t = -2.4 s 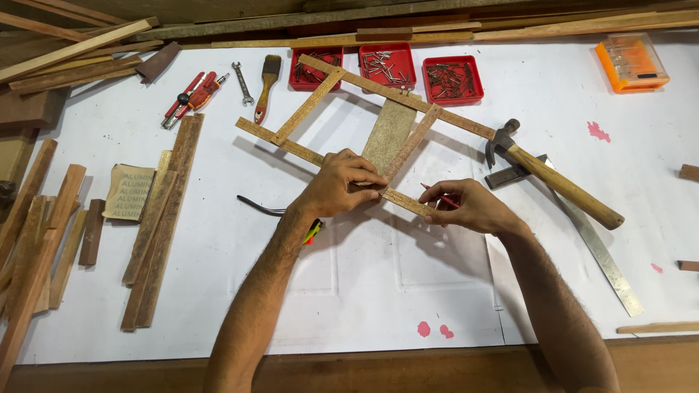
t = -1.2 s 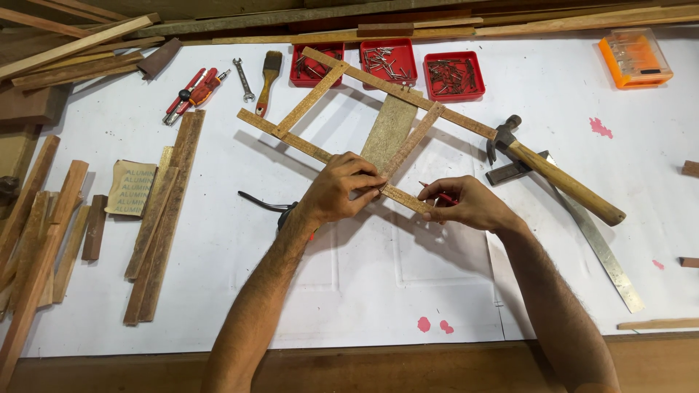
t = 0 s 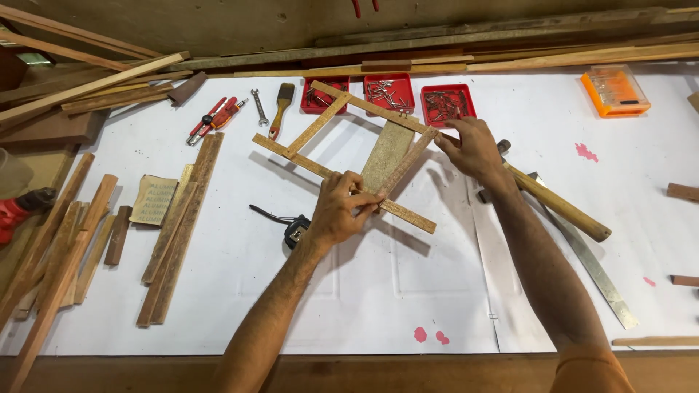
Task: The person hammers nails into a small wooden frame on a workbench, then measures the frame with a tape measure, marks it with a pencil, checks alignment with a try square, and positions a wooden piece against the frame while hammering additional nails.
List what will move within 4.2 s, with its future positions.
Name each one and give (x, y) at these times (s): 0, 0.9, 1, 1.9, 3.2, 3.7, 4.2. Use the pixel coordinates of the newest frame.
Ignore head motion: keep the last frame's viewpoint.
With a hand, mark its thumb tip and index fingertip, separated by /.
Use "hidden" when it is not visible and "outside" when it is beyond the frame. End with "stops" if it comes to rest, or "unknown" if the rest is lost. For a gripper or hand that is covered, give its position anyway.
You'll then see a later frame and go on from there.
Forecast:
small ladder-like wooden frame: (358, 147) (372, 142) (375, 142) (384, 130) (426, 87) (439, 68) (436, 68)
red pencil: (441, 124) (471, 139) (475, 143) (471, 159) hidden hidden (508, 131)
thick wooden block: (387, 156) (399, 157) (402, 158) (399, 161) (436, 138) stops
left hand: (379, 208)/(384, 197) (389, 207)/(385, 190) (388, 210)/(386, 192) (360, 192)/(359, 177) (384, 152)/(352, 117) (384, 153)/(370, 118) (367, 136)/(368, 114)
right hand: (436, 141)/(444, 126) (451, 146)/(455, 141) (455, 148)/(458, 141) (454, 158)/(453, 157) (494, 135)/(489, 133) (505, 129)/(501, 126) (499, 136)/(496, 135)

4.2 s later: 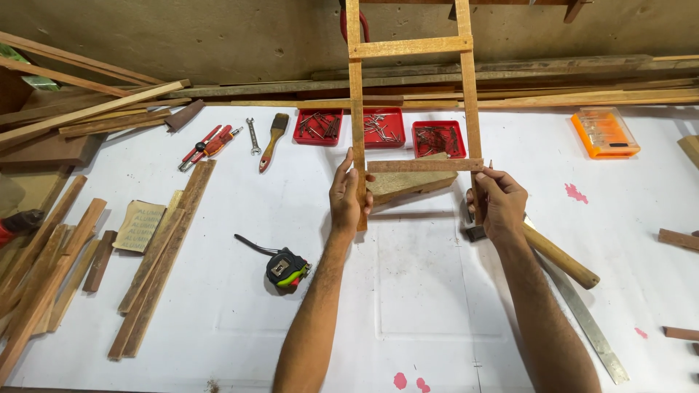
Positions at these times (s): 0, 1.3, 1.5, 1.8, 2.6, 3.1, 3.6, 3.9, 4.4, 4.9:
small ladder-like wooden frame: (417, 109) (407, 117) (408, 114) (419, 115) (414, 120) (399, 117) (385, 148) (388, 152) (399, 145) (405, 127)
red pencil: (489, 170) (482, 185) (481, 182) (483, 181) (474, 187) (469, 188) (464, 193) (467, 193) (480, 199) (482, 169)
left hand: (349, 171)/(351, 150) (362, 173)/(366, 171) (362, 177)/(366, 177) (368, 180)/(370, 181) (360, 186)/(376, 182) (353, 184)/(367, 178) (355, 195)/(348, 187) (357, 202)/(351, 195) (363, 198)/(357, 192) (365, 169)/(360, 165)
right hand: (481, 175)/(478, 173) (466, 180)/(462, 173) (467, 178)/(463, 172) (472, 176)/(469, 169) (462, 179)/(461, 172) (457, 181)/(454, 172) (450, 186)/(449, 179) (453, 189)/(449, 182) (461, 204)/(465, 191) (458, 172)/(467, 174)

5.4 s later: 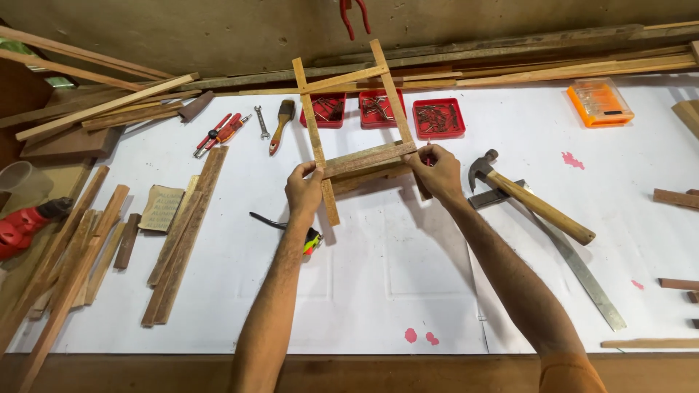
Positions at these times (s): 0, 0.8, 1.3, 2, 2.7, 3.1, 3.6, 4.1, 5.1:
small ladder-like wooden frame: (357, 123) (349, 143) stops
red pencil: (428, 158) (415, 172) (411, 173) (316, 181) (242, 208) (243, 201) (234, 204) (249, 201) (249, 201)
steel try square with black handle: (568, 251) (568, 251) (568, 251) (568, 251) (568, 251) (568, 251) (568, 251) (568, 251) (557, 229)
claw hammer with wooden handle: (529, 201) (529, 201) (529, 201) (529, 201) (529, 201) (529, 201) (529, 201) (529, 201) (534, 176)
thick wooden block: (369, 167) (358, 180) stops
left hand: (319, 169)/(316, 165) (307, 184)/(303, 181) (306, 181)/(303, 179) (283, 188)/(283, 181) (229, 209)/(229, 209) (234, 209)/(230, 208) (238, 210)/(235, 206) (379, 217)/(379, 211) (497, 192)/(488, 180)
right hand: (406, 157)/(416, 159) (393, 178)/(405, 174) (389, 180)/(405, 176) (313, 194)/(317, 174) (243, 207)/(249, 205) (246, 203)/(252, 201) (241, 211)/(247, 206) (388, 190)/(394, 188) (531, 172)/(538, 166)

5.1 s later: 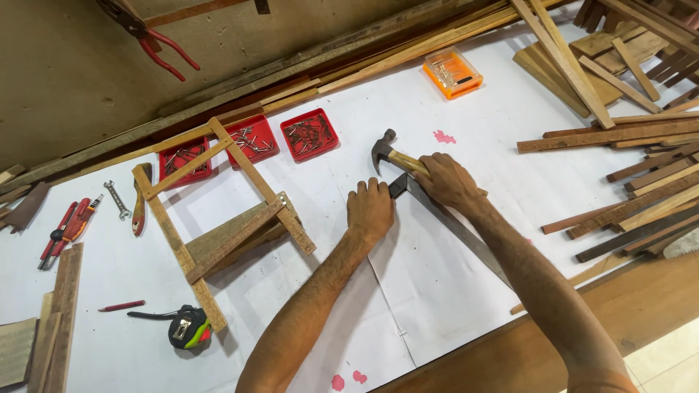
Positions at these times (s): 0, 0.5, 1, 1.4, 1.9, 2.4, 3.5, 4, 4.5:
steel try square with black handle: (453, 224) (428, 199) (394, 177) (365, 162) (327, 171) (222, 213) (273, 230) stops
claw hammer with wooden handle: (425, 170) (430, 167) (441, 167) stops
left hand: (392, 203)/(380, 194) (397, 210)/(382, 199) (401, 198)/(385, 181) (372, 195)/(351, 164) (350, 228)/(321, 194) (233, 242)/(181, 207) (277, 248)/(260, 217) stops
right hand: (414, 175)/(420, 166) (420, 177)/(426, 164) (400, 173)/(405, 167) (353, 154)/(371, 128) (319, 178)/(326, 147) (280, 190)/(274, 179) (293, 215)/(295, 225) (292, 216)/(293, 226) (290, 229)/(287, 237)

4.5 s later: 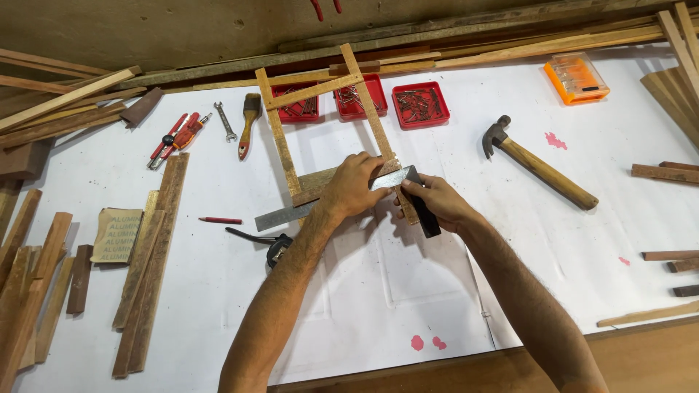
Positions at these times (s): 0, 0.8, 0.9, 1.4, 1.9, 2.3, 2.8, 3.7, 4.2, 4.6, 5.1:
steel try square with black handle: (378, 181) (380, 183) (380, 183) (376, 184) (354, 195) stops
left hand: (391, 193)/(381, 162) (391, 192)/(384, 162) (391, 193)/(383, 162) (384, 193)/(375, 160) (302, 209)/(290, 189) (299, 206)/(295, 194) (296, 202)/(295, 193) (301, 201)/(285, 174) (301, 197)/(300, 181) (301, 196)/(297, 178) (298, 199)/(301, 186)
right hand: (407, 181)/(397, 189) (391, 200)/(399, 189) (391, 203)/(400, 189) (393, 201)/(400, 186) (394, 203)/(400, 190) (394, 204)/(399, 191) (395, 203)/(401, 191) (395, 203)/(400, 191) (396, 203)/(400, 190) (396, 202)/(401, 190) (403, 180)/(404, 196)

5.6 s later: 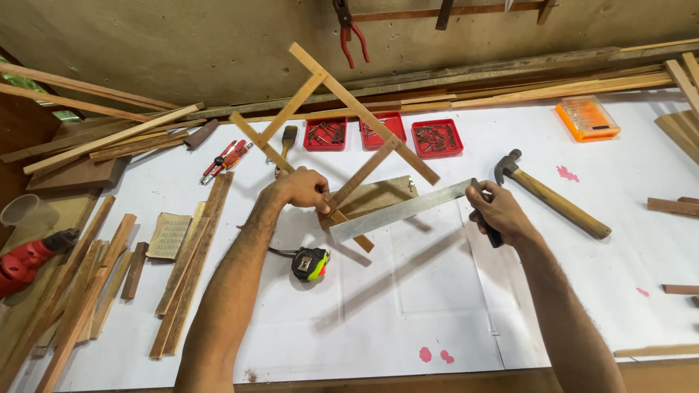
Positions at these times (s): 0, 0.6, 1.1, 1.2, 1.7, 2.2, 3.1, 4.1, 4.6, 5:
small ladder-like wooden frame: (328, 147) (314, 148) (318, 159) (318, 160) (319, 168) (316, 177) (317, 175) (314, 177) (318, 178) (322, 175)
steel try square with black handle: (413, 206) (437, 226) (420, 227) (420, 227) (419, 234) (410, 240) stops
left hand: (324, 215)/(321, 204) (363, 199)/(352, 196) (367, 206)/(356, 203) (367, 205)/(356, 201) (366, 207)/(355, 203) (366, 209)/(364, 206) (363, 202)/(365, 200) (355, 201)/(356, 192) (362, 201)/(363, 203) (366, 197)/(368, 195)
right hand: (468, 188)/(467, 198) (475, 209)/(483, 205) (452, 205)/(462, 192) (453, 204)/(461, 193) (449, 208)/(450, 188) (383, 210)/(377, 200) (383, 212)/(374, 202) (383, 212)/(378, 206) (387, 206)/(383, 201) (426, 175)/(424, 171)

